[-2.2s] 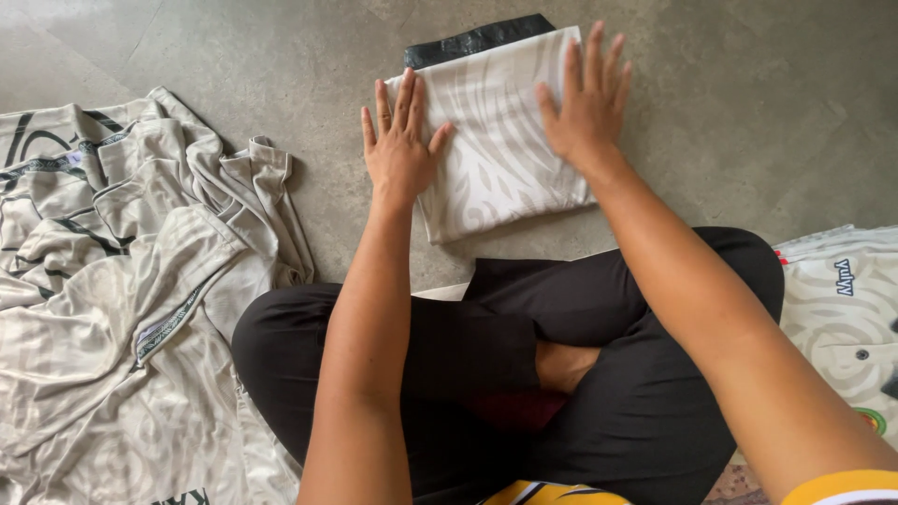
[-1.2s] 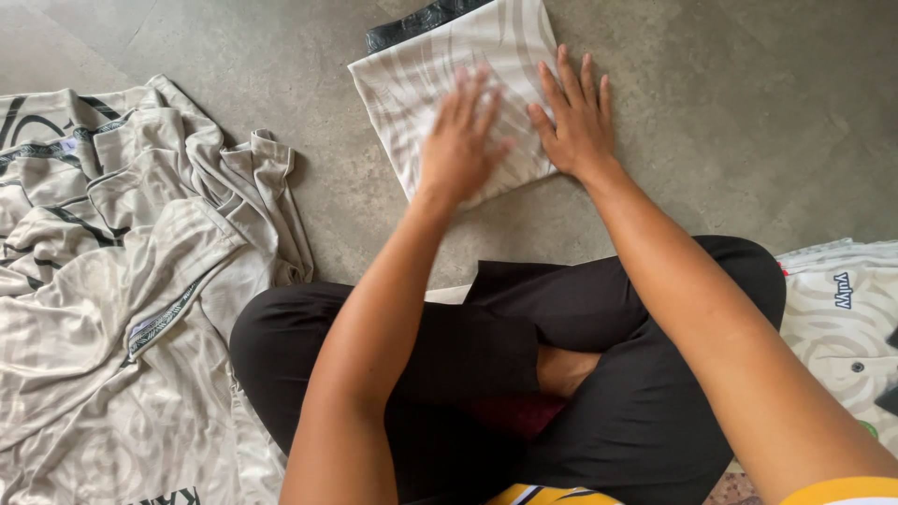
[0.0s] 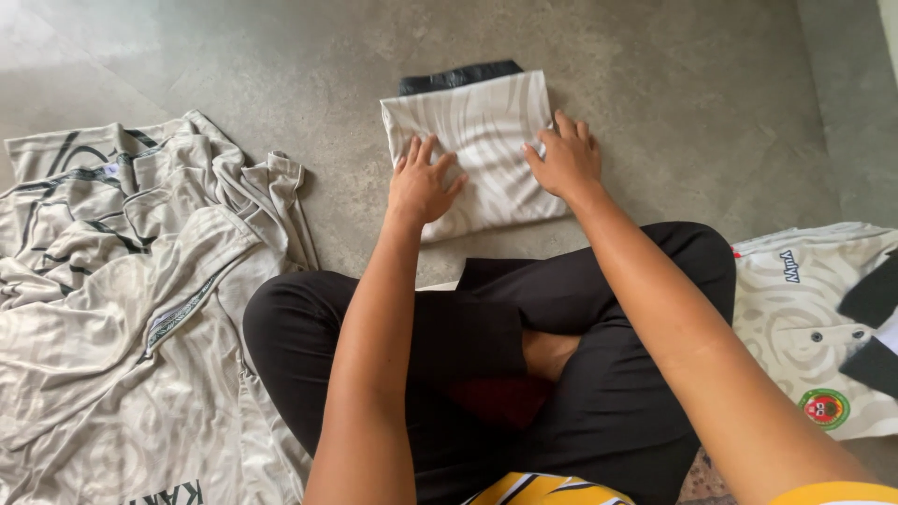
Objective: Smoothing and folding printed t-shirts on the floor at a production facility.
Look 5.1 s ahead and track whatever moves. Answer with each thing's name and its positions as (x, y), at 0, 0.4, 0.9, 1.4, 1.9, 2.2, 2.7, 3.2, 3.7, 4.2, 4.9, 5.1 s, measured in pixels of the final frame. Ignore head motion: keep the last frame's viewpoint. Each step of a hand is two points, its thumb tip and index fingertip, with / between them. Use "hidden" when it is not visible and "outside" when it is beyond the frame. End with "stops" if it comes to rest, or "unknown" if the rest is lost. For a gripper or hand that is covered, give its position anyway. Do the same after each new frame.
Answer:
white patterned polo shirt with black collar: (474, 151) (480, 192) (481, 194) (438, 182) (441, 181) (450, 176) (442, 170) (437, 182) (480, 148) (463, 163) (459, 140) (457, 137)
left hand: (465, 182)/(452, 158) (467, 222)/(457, 198) (471, 206)/(455, 187) (478, 137)/(462, 149) (456, 153)/(455, 152) (462, 153)/(463, 157) (472, 128)/(463, 138) (457, 146)/(445, 153) (466, 130)/(454, 112) (416, 148)/(379, 144) (398, 164)/(389, 174) (399, 166)/(385, 164)
right hand: (528, 152)/(542, 139) (544, 177)/(555, 169) (531, 173)/(542, 163) (462, 183)/(462, 161) (489, 155)/(482, 122) (477, 143)/(488, 122) (481, 168)/(462, 148) (486, 184)/(468, 173) (557, 100)/(537, 103) (520, 137)/(539, 144) (520, 169)/(538, 167) (525, 164)/(538, 161)

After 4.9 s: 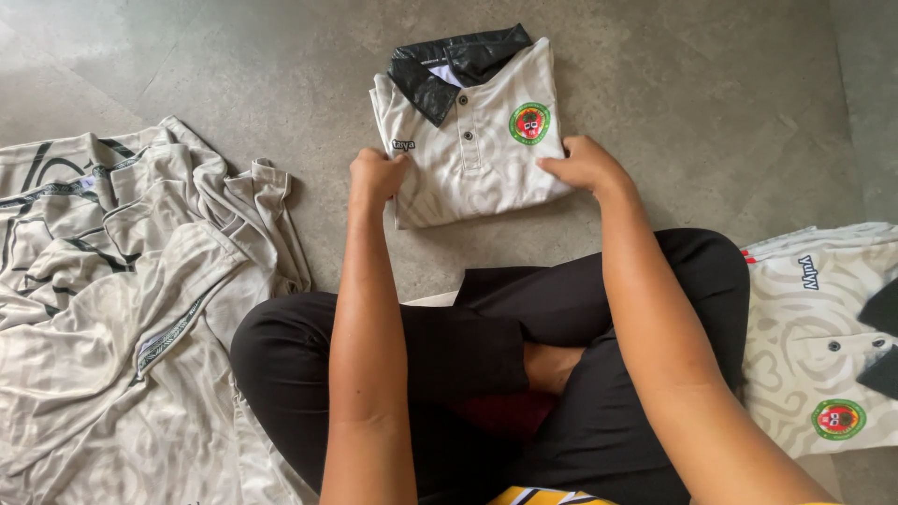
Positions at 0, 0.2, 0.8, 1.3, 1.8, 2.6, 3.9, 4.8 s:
white patterned polo shirt with black collar: (469, 133) (467, 130) (468, 151) (475, 170) stops
left hand: (403, 162)/(394, 173) (404, 164)/(389, 162) (447, 165)/(407, 124) (456, 183)/(408, 147) (473, 160)/(460, 131) (479, 150)/(464, 103) (492, 138)/(476, 143) (487, 158)/(480, 138)
right hand: (537, 165)/(556, 159) (542, 157)/(556, 153) (494, 164)/(502, 128) (498, 164)/(519, 154) (486, 177)/(488, 153) (481, 178)/(489, 162) (509, 134)/(505, 128) (507, 150)/(514, 118)

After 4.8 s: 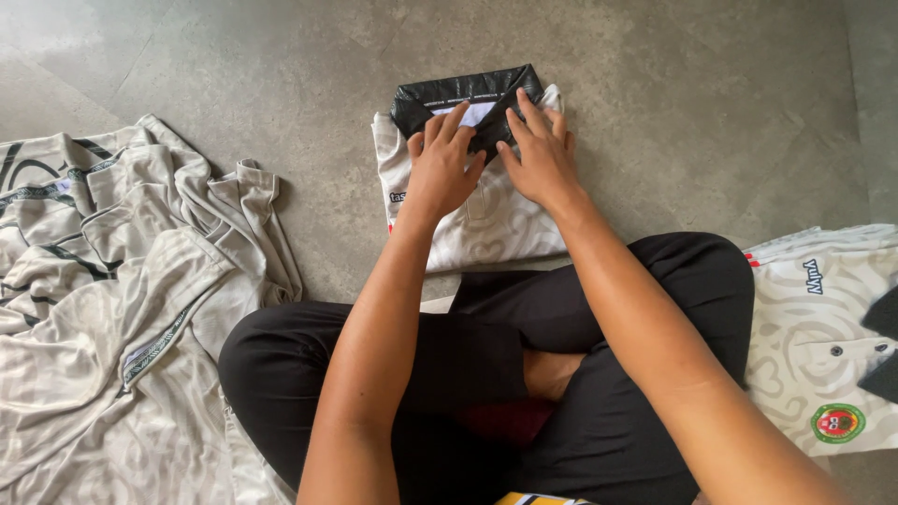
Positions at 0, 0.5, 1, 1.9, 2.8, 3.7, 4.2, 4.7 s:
white patterned polo shirt with black collar: (474, 174) (471, 170) (471, 170) (471, 170) (474, 154) (469, 164) (472, 181) (476, 202)
left hand: (481, 158)/(473, 137) (492, 167)/(464, 117) (456, 150)/(416, 109) (419, 153)/(396, 120) (405, 210)/(392, 222) (393, 186)/(390, 195) (393, 175)/(372, 177) (419, 188)/(382, 126)
right hand: (502, 148)/(509, 114) (506, 131)/(522, 96) (474, 159)/(479, 116) (480, 150)/(487, 107) (559, 178)/(588, 169) (556, 179)/(576, 162) (548, 164)/(571, 137) (533, 170)/(543, 122)

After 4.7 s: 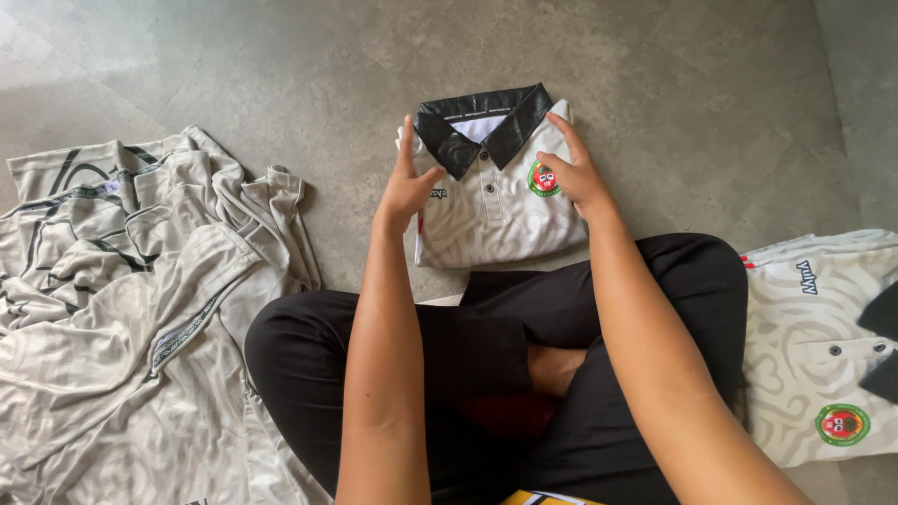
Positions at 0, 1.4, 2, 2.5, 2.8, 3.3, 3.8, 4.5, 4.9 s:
white patterned polo shirt with black collar: (488, 181) (486, 175) (535, 159) (878, 220) outside (850, 377) (830, 371) (828, 364) (851, 368)
left hand: (439, 169)/(409, 117) (444, 169)/(452, 141) (491, 148)/(506, 122) (847, 186)/outside outside (823, 311)/(792, 280) (813, 319)/(766, 304) (802, 317)/(771, 292) (810, 305)/(781, 296)
right hand: (539, 158)/(547, 116) (527, 168)/(524, 125) (584, 159)/(586, 107) (831, 256)/outside outside (858, 431)/outside (828, 436)/(884, 457) (871, 425)/outside (890, 296)/outside

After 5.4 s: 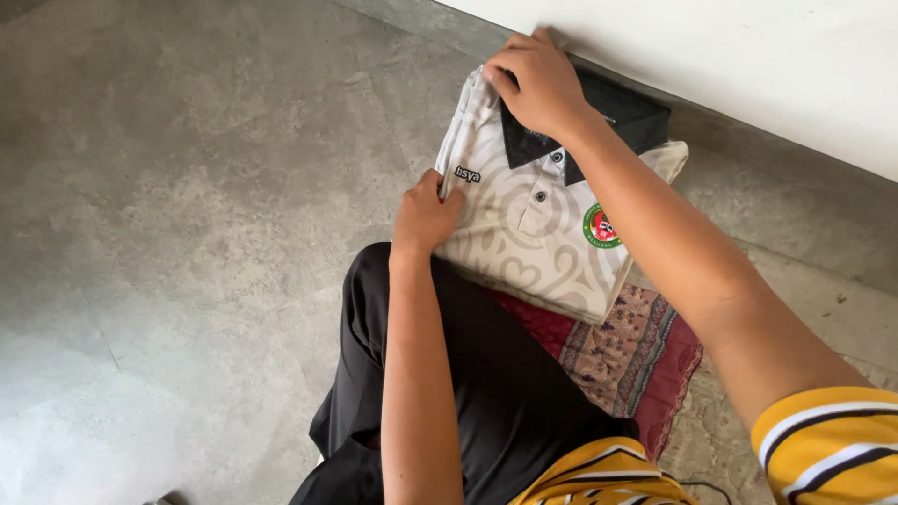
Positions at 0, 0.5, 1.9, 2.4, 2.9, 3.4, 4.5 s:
white patterned polo shirt with black collar: (546, 188) (547, 189) (572, 179) stops
left hand: (458, 190)/(446, 194) (452, 175)/(443, 188) (529, 189)/(492, 138) (543, 250)/(497, 170) (534, 250)/(494, 168) (548, 197)/(534, 148) (507, 175)/(459, 142)
right hand: (490, 73)/(492, 76) (598, 162)/(632, 118) (570, 171)/(608, 131) (575, 172)/(614, 134) (573, 172)/(610, 135) (549, 207)/(584, 159) (592, 214)/(632, 175)

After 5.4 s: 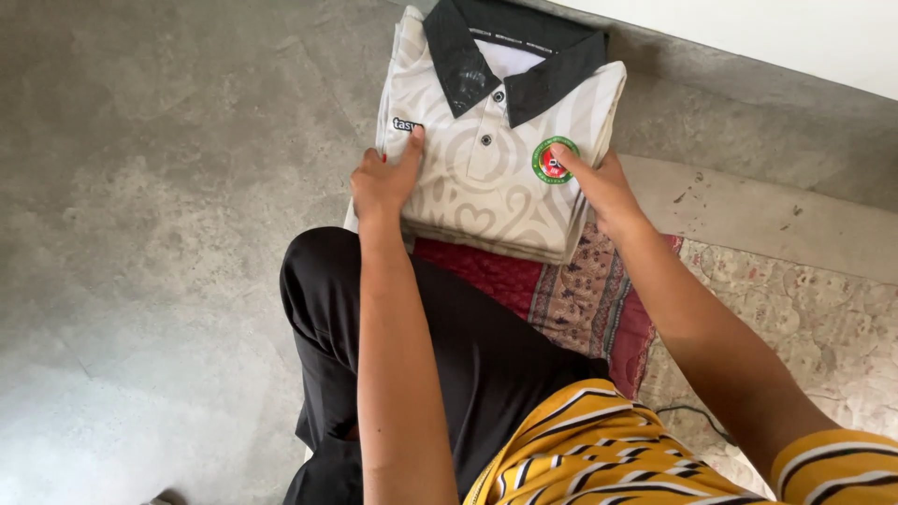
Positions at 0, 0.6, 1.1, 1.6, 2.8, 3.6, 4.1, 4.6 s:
white patterned polo shirt with black collar: (490, 132) (495, 138) (473, 120) (473, 120) (473, 120) (473, 120) (473, 120) hidden
left hand: (423, 134)/(383, 163) (427, 148)/(389, 162) (506, 144)/(470, 86) (517, 149)/(506, 95) (504, 126)/(484, 69) (254, 338)/(180, 328) outside outside
right hand: (548, 144)/(571, 147) (558, 153)/(583, 154) (522, 143)/(559, 83) (513, 146)/(535, 92) (505, 142)/(527, 82) (338, 247)/(302, 184) outside outside

